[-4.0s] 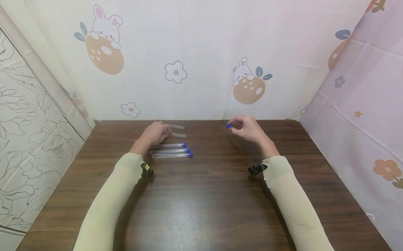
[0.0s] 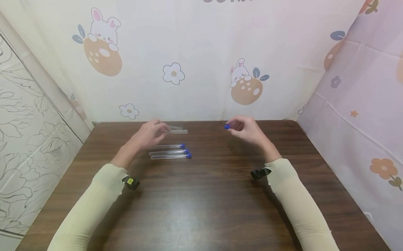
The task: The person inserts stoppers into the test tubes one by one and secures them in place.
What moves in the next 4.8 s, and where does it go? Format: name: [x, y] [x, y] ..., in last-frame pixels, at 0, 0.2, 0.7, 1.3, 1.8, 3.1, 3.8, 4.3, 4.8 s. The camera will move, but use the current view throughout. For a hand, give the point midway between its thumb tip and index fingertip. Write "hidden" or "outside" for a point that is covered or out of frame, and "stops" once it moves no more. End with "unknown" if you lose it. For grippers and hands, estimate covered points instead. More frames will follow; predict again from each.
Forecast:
clear test tube: [171, 132] [171, 132] [174, 133] [178, 133] [181, 134] [190, 136] stops
blue stopper: [227, 127] [226, 128] [225, 129] [221, 132] [218, 132] [210, 135] stops
left hand: [172, 133] [173, 134] [176, 135] [180, 135] [182, 135] [191, 137] stops
right hand: [235, 128] [234, 129] [232, 130] [228, 133] [225, 133] [217, 136] stops

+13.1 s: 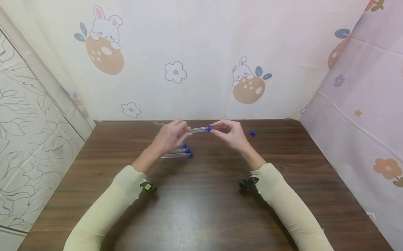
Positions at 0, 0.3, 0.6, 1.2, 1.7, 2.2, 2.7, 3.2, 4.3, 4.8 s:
clear test tube: [191, 130] [192, 132] [191, 134] [191, 137] [190, 137] [190, 137] [190, 135] [191, 135] [180, 132] [175, 131]
blue stopper: [208, 128] [208, 131] [207, 133] [207, 136] [206, 137] [207, 136] [206, 134] [207, 133] [196, 129] [192, 129]
left hand: [195, 133] [197, 134] [196, 137] [196, 139] [196, 140] [196, 139] [197, 138] [195, 137] [185, 133] [181, 132]
right hand: [217, 129] [216, 133] [215, 136] [215, 138] [215, 139] [214, 139] [213, 137] [214, 136] [224, 130] [229, 128]

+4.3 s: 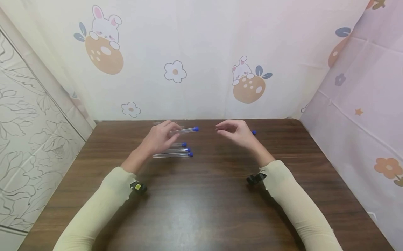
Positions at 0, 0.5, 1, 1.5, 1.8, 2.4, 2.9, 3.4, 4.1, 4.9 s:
clear test tube: [180, 132] [175, 131] [171, 125] [169, 123] [168, 123] [168, 123] [168, 129] [168, 133] [167, 137] [167, 141]
blue stopper: [196, 129] [192, 129] [187, 123] [185, 121] [185, 121] [185, 122] [185, 127] [184, 132] [183, 136] [183, 140]
left hand: [185, 132] [181, 132] [176, 126] [175, 124] [175, 124] [175, 124] [175, 130] [175, 134] [174, 137] [175, 142]
right hand: [224, 130] [229, 128] [235, 121] [239, 115] [244, 112] [249, 112] [251, 117] [253, 122] [258, 128] [260, 132]

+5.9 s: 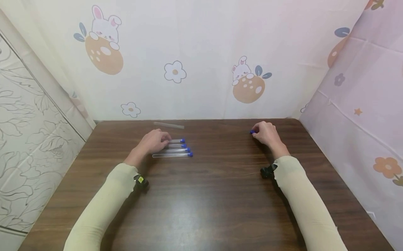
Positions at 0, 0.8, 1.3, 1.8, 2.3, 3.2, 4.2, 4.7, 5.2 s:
blue stopper: [252, 132] [253, 130] [251, 126] [250, 126] [247, 126] [242, 127] [240, 129] stops
left hand: [175, 142] [175, 138] [172, 134] [172, 132] [172, 128] [169, 124] [171, 124] [172, 127] [172, 127]
right hand: [260, 132] [260, 130] [259, 127] [257, 127] [254, 127] [249, 129] stops

